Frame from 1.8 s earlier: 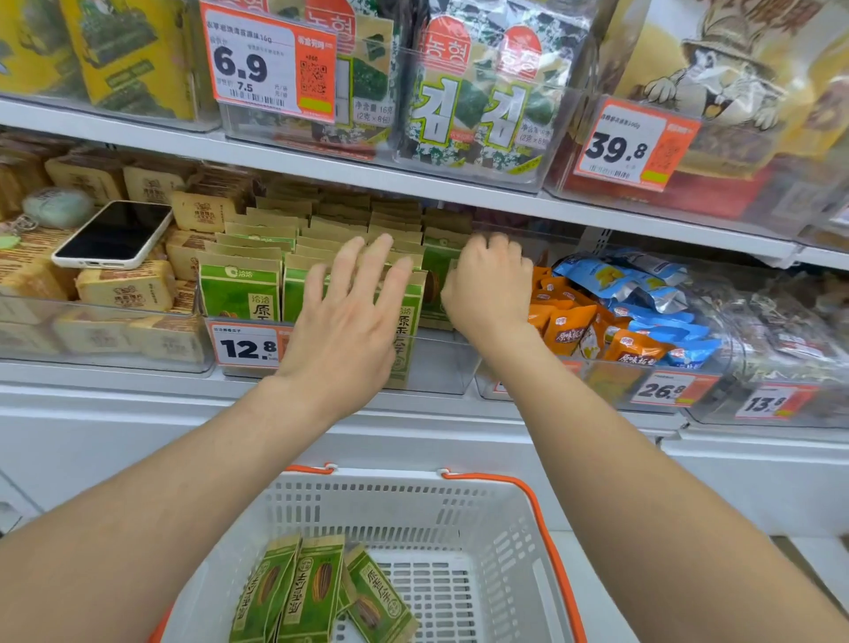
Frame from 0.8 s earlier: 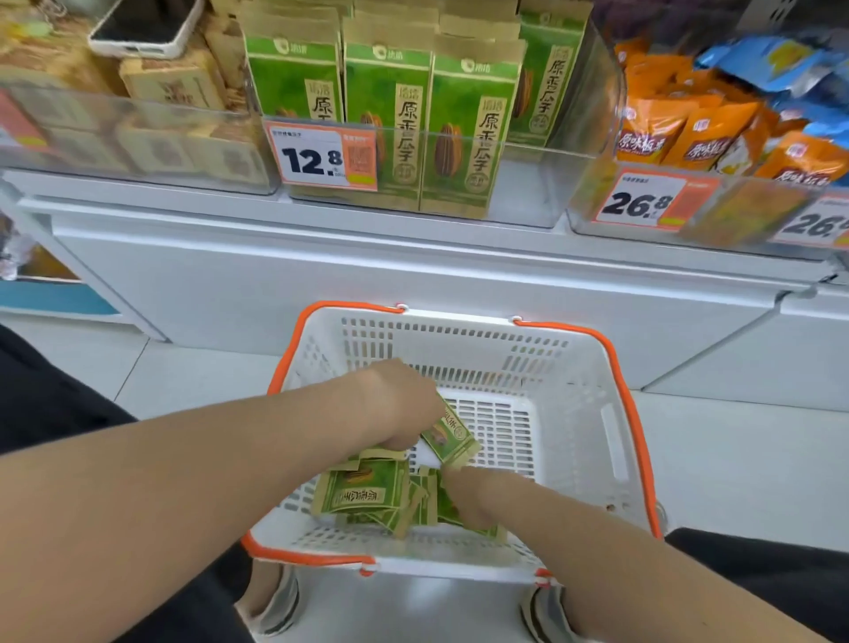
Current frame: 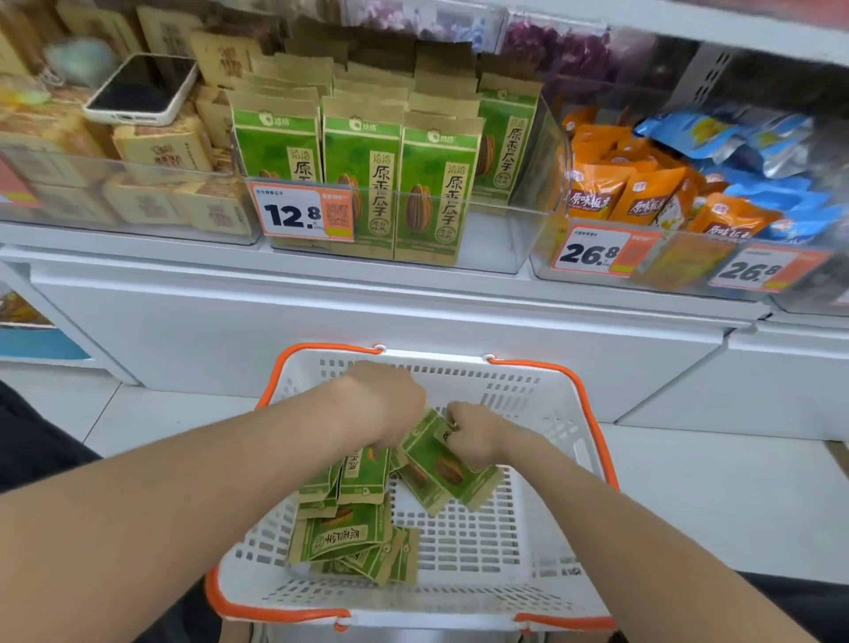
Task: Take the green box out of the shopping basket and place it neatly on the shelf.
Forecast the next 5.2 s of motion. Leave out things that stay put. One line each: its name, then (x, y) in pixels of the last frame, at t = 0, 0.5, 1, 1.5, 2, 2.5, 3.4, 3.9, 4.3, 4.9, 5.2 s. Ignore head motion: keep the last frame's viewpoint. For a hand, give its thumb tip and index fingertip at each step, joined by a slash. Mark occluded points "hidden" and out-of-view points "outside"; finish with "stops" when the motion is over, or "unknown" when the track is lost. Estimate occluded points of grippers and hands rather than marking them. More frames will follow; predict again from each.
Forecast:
green sunflower seed packet: (451, 460) (452, 308) (502, 182) (539, 77) (501, 155) (491, 153) (498, 145) stops
green sunflower seed packet: (340, 533) (340, 533) (340, 533) (340, 533) (340, 533) (340, 533) (340, 533) (340, 533) (370, 549) (448, 474) (446, 404)
left hand: (387, 410)/(384, 416) (449, 244)/(444, 271) (459, 127)/(454, 185) (454, 149)/(463, 94) (483, 168)/(449, 108) (484, 172)/(449, 103) (476, 233)/(462, 232) (391, 436)/(392, 447) (376, 515)/(389, 516) (444, 400)/(447, 408) (418, 332)/(421, 332)
right hand: (455, 438)/(450, 435) (473, 276)/(463, 259) (499, 161)/(560, 73) (544, 64)/outside (528, 155)/(509, 108) (523, 150)/(528, 73) (503, 230)/(508, 228) (472, 440)/(469, 437) (451, 508)/(447, 506) (468, 436)/(464, 397) (458, 361)/(448, 368)

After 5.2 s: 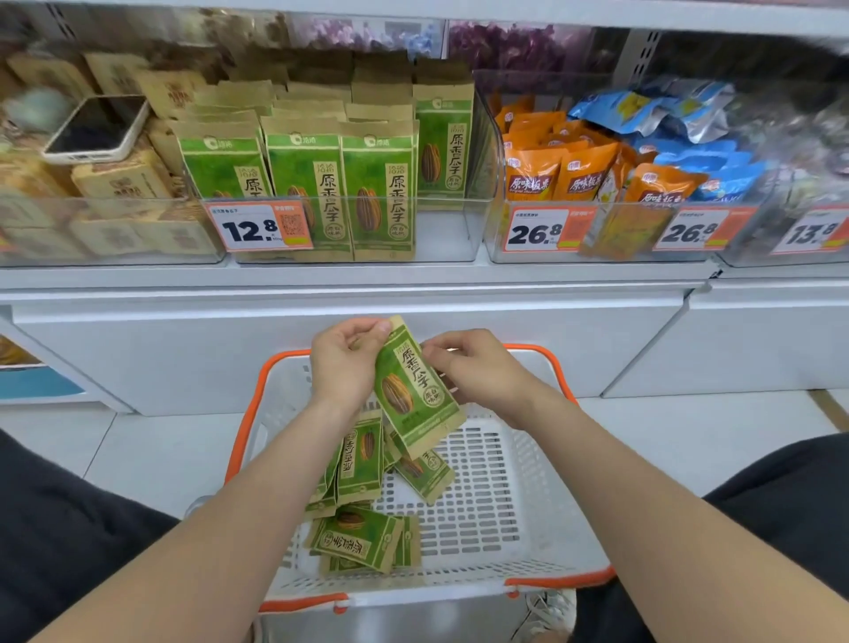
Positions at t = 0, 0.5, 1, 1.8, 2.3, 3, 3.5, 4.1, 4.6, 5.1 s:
green sunflower seed packet: (413, 388) (417, 310) (426, 207) (438, 129) (436, 154) (436, 200) (440, 200) (442, 196) (438, 165) (437, 152)
left hand: (385, 326)/(389, 326) (368, 277)/(422, 308) (382, 144)/(395, 238) (414, 169)/(395, 122) (423, 177)/(397, 109) (419, 173)/(398, 106) (406, 179)/(401, 106) stops
right hand: (423, 348)/(415, 356) (434, 287)/(434, 286) (413, 212)/(437, 102) (447, 153)/(435, 90) (458, 170)/(469, 97) (443, 189)/(441, 173) (449, 186)/(456, 155) (441, 199)/(452, 151) (440, 176)/(455, 126) (442, 166)/(458, 99)

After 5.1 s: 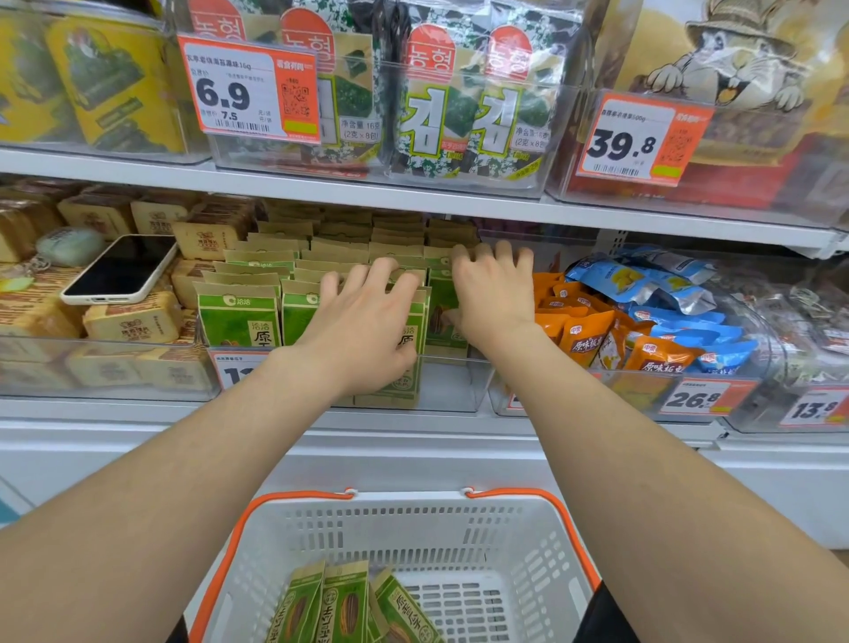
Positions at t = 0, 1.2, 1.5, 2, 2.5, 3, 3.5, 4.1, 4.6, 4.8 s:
green sunflower seed packet: (444, 305) (461, 326) (461, 326) (461, 326) (461, 326) (461, 326) (461, 326) hidden hidden hidden
green sunflower seed packet: hidden outside outside outside (438, 565) (452, 429) (517, 275) (451, 314) (453, 319) (457, 321)
left hand: (415, 338)/(417, 273) (370, 598)/(365, 615) outside outside (396, 480)/(402, 494) (414, 391)/(430, 398) (435, 296)/(439, 283) (439, 322)/(412, 266) (442, 340)/(439, 285) (435, 333)/(430, 300)
right hand: (449, 316)/(466, 260) (446, 606)/(446, 609) outside (431, 638)/(423, 640) (460, 525)/(481, 537) (468, 393)/(473, 390) (508, 303)/(536, 219) (476, 319)/(456, 267) (490, 316)/(488, 283) (487, 331)/(491, 321)

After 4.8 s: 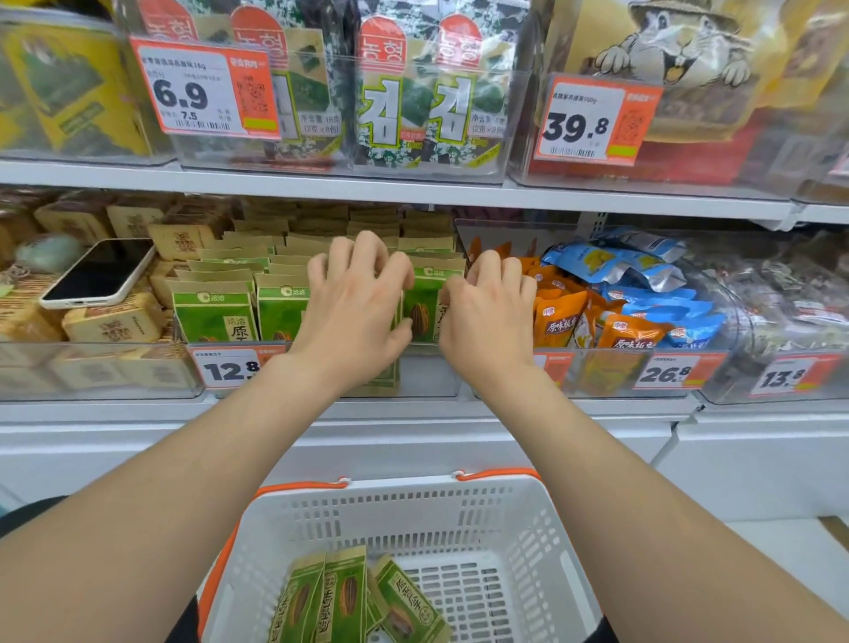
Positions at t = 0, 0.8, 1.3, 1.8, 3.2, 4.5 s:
green sunflower seed packet: (430, 308) (434, 343) (434, 343) (434, 343) hidden hidden
green sunflower seed packet: (300, 601) (297, 606) (295, 610) outside (446, 331) (426, 304)
left hand: (407, 319)/(399, 287) (355, 586)/(354, 590) outside/(337, 586) (330, 592)/(329, 584) (377, 348)/(392, 364) (414, 309)/(398, 274)
right hand: (459, 316)/(463, 306) (419, 560)/(431, 558) (400, 564)/(391, 551) (398, 549)/(385, 527) (446, 341)/(461, 280) (450, 307)/(462, 284)

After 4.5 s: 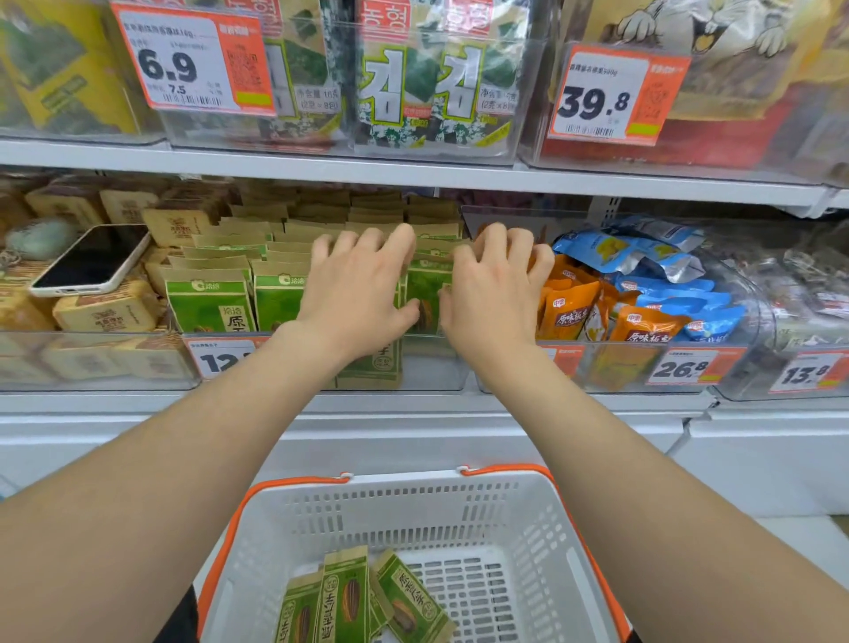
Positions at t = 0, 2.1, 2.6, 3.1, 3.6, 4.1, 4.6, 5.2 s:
green sunflower seed packet: (345, 597) hidden (426, 597) (422, 429) (411, 346) (463, 269) (441, 306) (432, 310)

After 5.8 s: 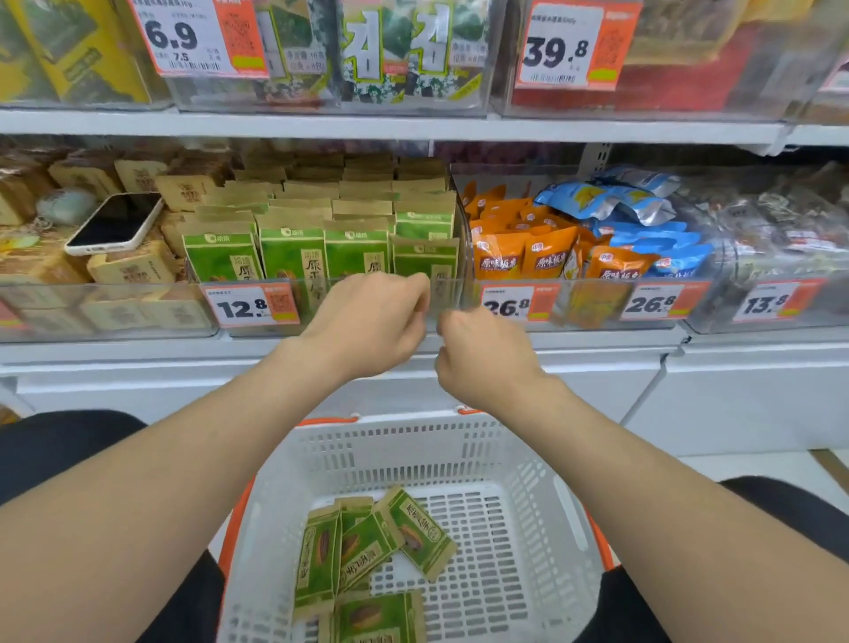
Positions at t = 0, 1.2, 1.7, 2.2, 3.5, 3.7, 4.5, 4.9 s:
green sunflower seed packet: (317, 561) (317, 532) (354, 545) (398, 415) (427, 259) (424, 266) (418, 268) (428, 269)
green sunflower seed packet: (366, 546) (366, 540) (387, 531) (363, 558) stops
left hand: (418, 314)/(417, 311) (315, 572)/(330, 568) (371, 531)/(372, 535) (374, 396)/(392, 399) (396, 264)/(382, 212) (405, 258)/(379, 218) (382, 258)/(384, 244) (410, 381)/(414, 388)
right hand: (452, 348)/(458, 342) (424, 530)/(420, 542) (431, 521)/(428, 528) (413, 402)/(421, 400) (418, 253)/(436, 212) (418, 246)/(428, 215) (445, 260)/(443, 237) (453, 446)/(445, 437)

